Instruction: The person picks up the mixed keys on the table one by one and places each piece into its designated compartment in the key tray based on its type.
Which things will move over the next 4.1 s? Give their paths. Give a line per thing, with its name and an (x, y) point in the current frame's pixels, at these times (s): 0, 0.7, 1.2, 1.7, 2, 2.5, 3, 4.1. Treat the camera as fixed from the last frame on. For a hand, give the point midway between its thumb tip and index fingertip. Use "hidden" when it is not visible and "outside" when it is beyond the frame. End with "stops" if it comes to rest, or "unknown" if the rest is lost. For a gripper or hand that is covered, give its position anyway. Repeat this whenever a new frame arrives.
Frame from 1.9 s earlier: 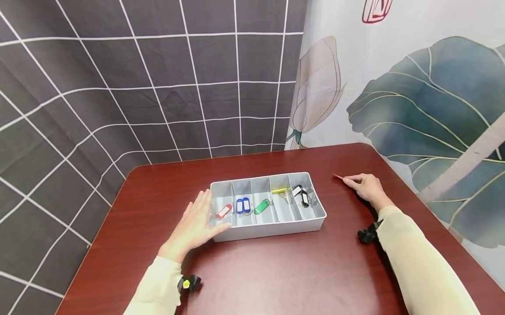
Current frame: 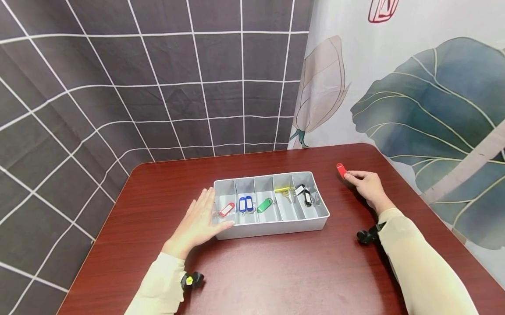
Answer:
red key tag: (342, 171) (328, 159) (303, 160) (273, 171) (258, 175) (235, 184) (225, 189) hidden
right hand: (350, 174) (337, 163) (311, 163) (282, 175) (267, 179) (244, 186) (233, 193) unknown

